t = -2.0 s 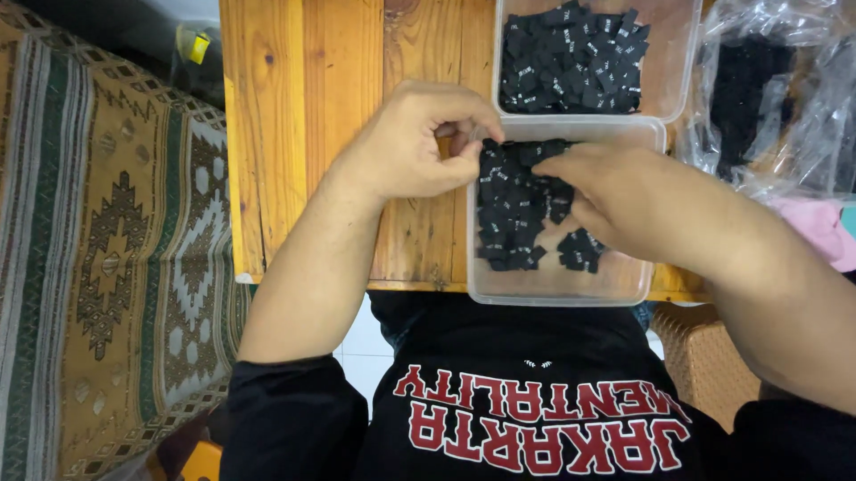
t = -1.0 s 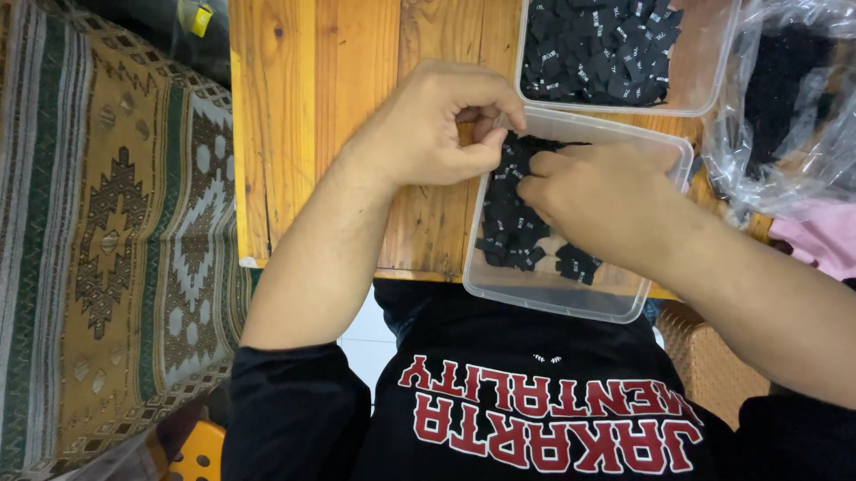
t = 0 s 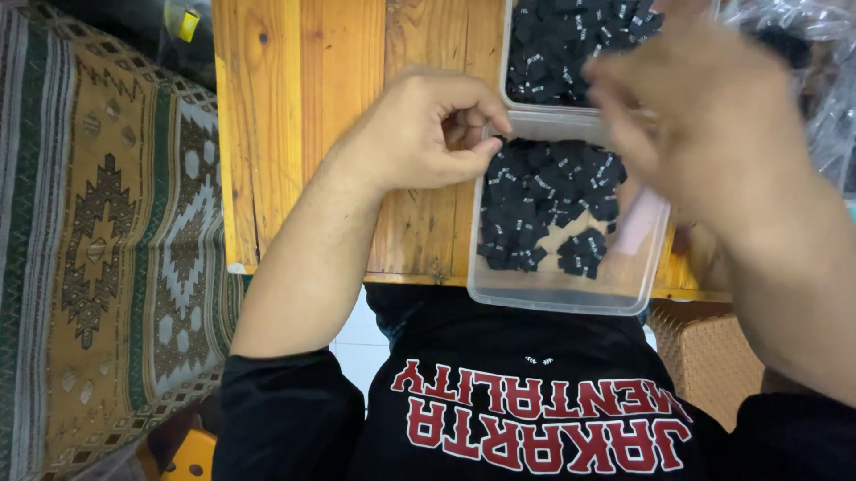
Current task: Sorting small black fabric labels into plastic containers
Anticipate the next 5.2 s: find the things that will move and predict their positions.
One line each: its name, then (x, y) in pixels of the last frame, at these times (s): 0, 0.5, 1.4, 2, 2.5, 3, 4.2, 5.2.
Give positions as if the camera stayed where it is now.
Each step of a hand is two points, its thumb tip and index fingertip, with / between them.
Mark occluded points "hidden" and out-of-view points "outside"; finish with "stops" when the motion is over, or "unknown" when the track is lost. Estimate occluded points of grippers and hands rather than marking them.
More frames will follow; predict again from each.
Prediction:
right hand: (602, 89)/(605, 80) (559, 236)/(551, 186) (529, 260)/(515, 249) (555, 197)/(551, 194) (584, 129)/(561, 90) (550, 247)/(511, 243) (562, 199)/(532, 165) (568, 214)/(578, 215)

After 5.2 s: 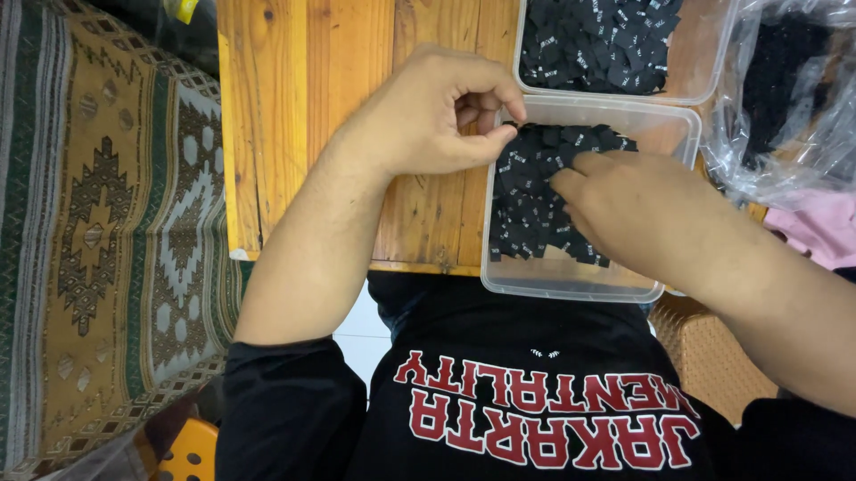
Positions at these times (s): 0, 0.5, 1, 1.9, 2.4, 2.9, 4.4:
right hand: (576, 205)/(586, 206) (520, 229)/(539, 221) (526, 217)/(546, 205) (522, 216)/(534, 213) (625, 55)/(631, 40) (570, 120)/(571, 112) (540, 240)/(521, 207)

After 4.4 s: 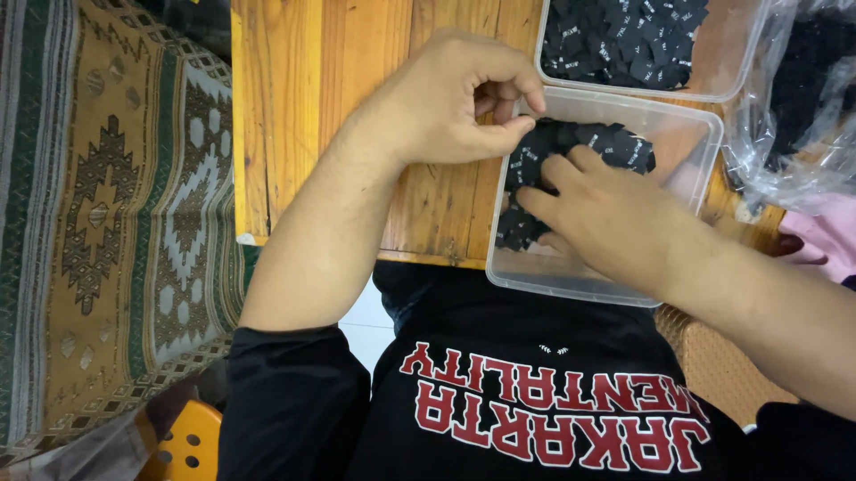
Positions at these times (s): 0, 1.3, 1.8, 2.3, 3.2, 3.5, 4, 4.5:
right hand: (552, 235)/(534, 202) (599, 199)/(576, 207) (591, 196)/(557, 169) (693, 18)/outside (574, 195)/(586, 201) (582, 193)/(553, 183) (589, 207)/(539, 180) (579, 191)/(559, 174)

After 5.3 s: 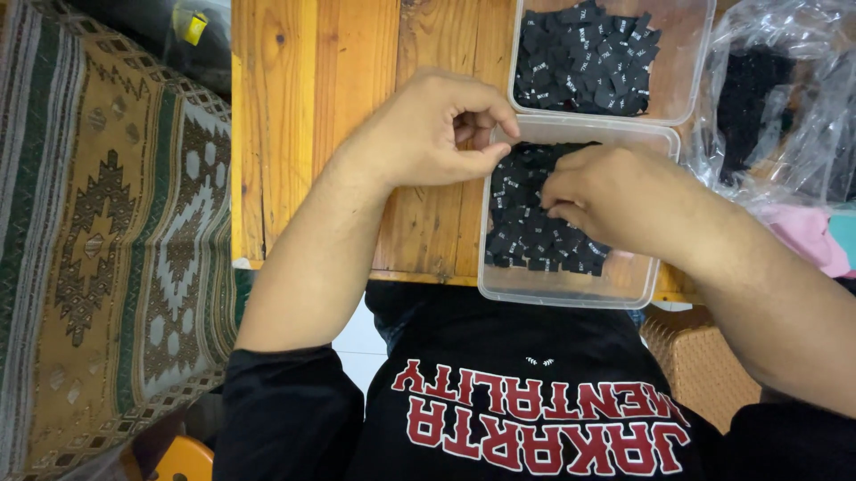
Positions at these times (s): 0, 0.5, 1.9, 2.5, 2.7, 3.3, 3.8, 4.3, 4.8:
right hand: (559, 207)/(553, 208) (562, 217)/(554, 216) (551, 224)/(541, 215) (574, 191)/(539, 170) (553, 195)/(537, 182) (550, 232)/(561, 233) (529, 223)/(524, 161) (544, 185)/(546, 166) (551, 184)/(547, 177)

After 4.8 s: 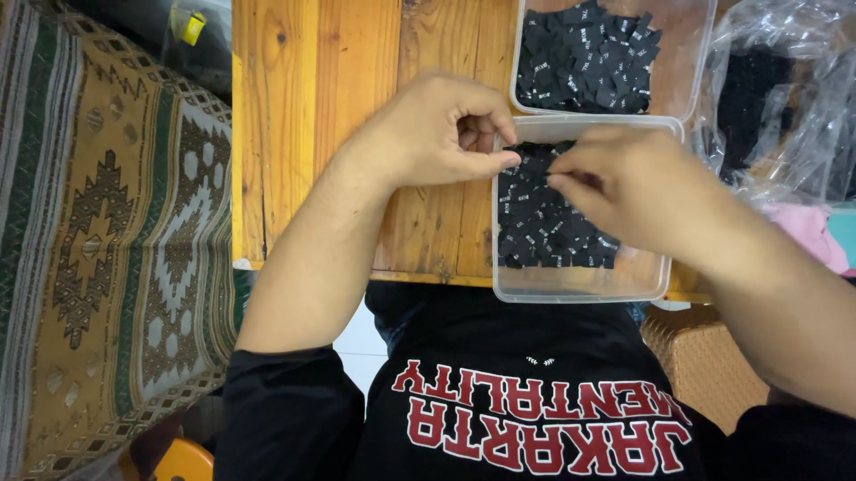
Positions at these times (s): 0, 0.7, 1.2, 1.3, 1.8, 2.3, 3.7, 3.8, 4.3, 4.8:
right hand: (553, 184)/(548, 177) (633, 57)/(637, 23) (585, 195)/(583, 201) (588, 196)/(581, 201) (568, 199)/(575, 198) (570, 193)/(573, 196) (577, 184)/(578, 177) (565, 193)/(564, 176) (578, 211)/(578, 214) (566, 235)/(557, 220)

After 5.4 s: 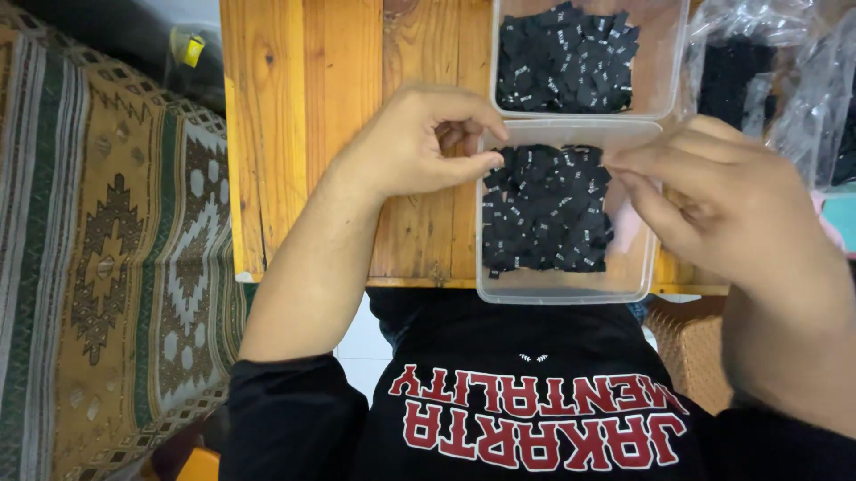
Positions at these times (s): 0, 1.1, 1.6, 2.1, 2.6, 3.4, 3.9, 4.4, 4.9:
left hand: (501, 157)/(504, 144) (556, 238)/(549, 245) (557, 244)/(547, 242) (560, 183)/(559, 195) (566, 169)/(562, 182) (573, 91)/(579, 64) (556, 85)/(568, 40) (570, 121)/(565, 124) (582, 137)/(577, 138)
right hand: (628, 181)/(607, 166) (673, 259)/(664, 230) (661, 243)/(636, 223) (656, 246)/(635, 223) (650, 248)/(631, 228) (642, 173)/(636, 147) (632, 146)/(638, 166) (622, 173)/(611, 199) (604, 174)/(614, 185)

